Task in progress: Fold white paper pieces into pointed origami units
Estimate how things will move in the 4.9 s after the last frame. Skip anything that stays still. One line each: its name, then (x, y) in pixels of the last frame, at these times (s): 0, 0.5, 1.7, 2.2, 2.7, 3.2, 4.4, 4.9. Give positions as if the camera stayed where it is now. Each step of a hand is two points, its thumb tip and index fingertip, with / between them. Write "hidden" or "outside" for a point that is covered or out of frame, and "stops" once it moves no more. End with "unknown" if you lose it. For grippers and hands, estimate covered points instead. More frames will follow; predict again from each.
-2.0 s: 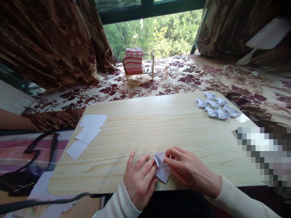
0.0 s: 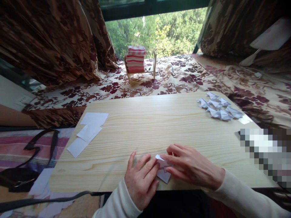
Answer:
white origami paper piece: (163, 169) (164, 168) (161, 163) (164, 166) (161, 158) (164, 166) (165, 170) (166, 167)
left hand: (156, 179)/(162, 166) (156, 179)/(161, 165) (155, 179)/(166, 171) (158, 179)/(163, 168) (159, 180)/(164, 168) (156, 179)/(161, 165) (161, 178)/(164, 166) (162, 178)/(164, 166)
right hand: (168, 169)/(162, 161) (169, 159)/(167, 163) (165, 155)/(168, 162) (159, 154)/(166, 165) (160, 161)/(167, 169) (168, 153)/(170, 153) (171, 165)/(163, 160) (175, 163)/(169, 165)

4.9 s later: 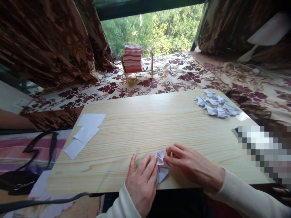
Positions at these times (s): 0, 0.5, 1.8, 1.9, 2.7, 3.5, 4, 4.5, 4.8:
white origami paper piece: (162, 167) (161, 167) (160, 165) (161, 165) (159, 166) (161, 168) (156, 168) (159, 164) (160, 163)
left hand: (158, 178)/(161, 166) (155, 180)/(161, 166) (161, 180)/(163, 164) (162, 179)/(162, 164) (161, 179)/(162, 163) (161, 189)/(161, 165) (146, 184)/(154, 167) (158, 187)/(162, 167) (159, 186)/(162, 167)
right hand: (171, 163)/(165, 164) (169, 166)/(164, 163) (174, 164)/(165, 164) (176, 158)/(164, 159) (160, 159)/(160, 161) (159, 162)/(162, 163) (159, 159)/(165, 162) (168, 157)/(161, 158) (167, 162)/(163, 164)

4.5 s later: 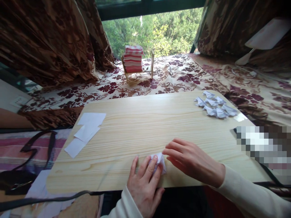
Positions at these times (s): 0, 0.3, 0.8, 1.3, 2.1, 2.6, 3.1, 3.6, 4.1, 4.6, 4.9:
white origami paper piece: (160, 162) (160, 162) (163, 164) (163, 162) (163, 163) (165, 163) (169, 165) stops
left hand: (159, 185)/(163, 166) (160, 184)/(163, 166) (169, 184)/(167, 166) (163, 179)/(167, 168) (159, 177)/(168, 168) (163, 180)/(168, 168) (165, 180)/(171, 169) (166, 179)/(171, 169) (162, 186)/(168, 172) (169, 182)/(174, 170) (167, 181)/(172, 170)
right hand: (168, 156)/(162, 157) (168, 160)/(163, 162) (171, 164)/(167, 166) (171, 164)/(167, 166) (168, 165)/(164, 163) (173, 168)/(163, 162) (176, 166)/(165, 161) (177, 167)/(166, 162) (179, 167)/(167, 161) (178, 166)/(167, 160) (175, 167)/(168, 163)

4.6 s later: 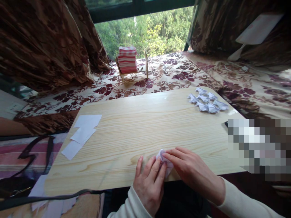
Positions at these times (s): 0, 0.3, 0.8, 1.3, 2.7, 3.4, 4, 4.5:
right hand: (171, 161)/(160, 156) (168, 162)/(162, 159) (167, 163)/(161, 160) (168, 165)/(161, 160) (171, 164)/(163, 158) (170, 165)/(162, 161) (167, 157)/(166, 154) (166, 156)/(159, 153)

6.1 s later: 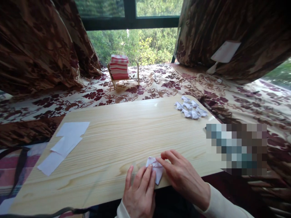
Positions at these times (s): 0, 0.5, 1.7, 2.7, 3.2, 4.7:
white origami paper piece: (155, 168) (154, 164) (149, 162) (149, 163) (148, 166) (151, 165)
left hand: (156, 187)/(158, 173) (156, 185)/(157, 169) (153, 185)/(152, 166) (151, 181)/(153, 166) (155, 188)/(153, 168) (156, 188)/(153, 167)
right hand: (167, 166)/(155, 160) (230, 151)/(217, 140) (151, 159)/(144, 154) (151, 161)/(149, 161) (153, 161)/(151, 164) (152, 164)/(148, 163)

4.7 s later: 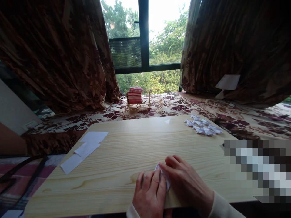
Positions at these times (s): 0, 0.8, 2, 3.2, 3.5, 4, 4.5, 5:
left hand: (170, 203)/(165, 177) (170, 203)/(167, 175) (157, 173)/(162, 166) (155, 171)/(155, 173) (166, 187)/(167, 176) (166, 190)/(164, 175) (163, 191)/(164, 172) (166, 189)/(164, 170)
right hand: (164, 173)/(160, 171) (168, 178)/(162, 171) (168, 175)/(161, 169) (169, 175)/(162, 171) (170, 173)/(164, 173) (163, 168)/(164, 169) stops

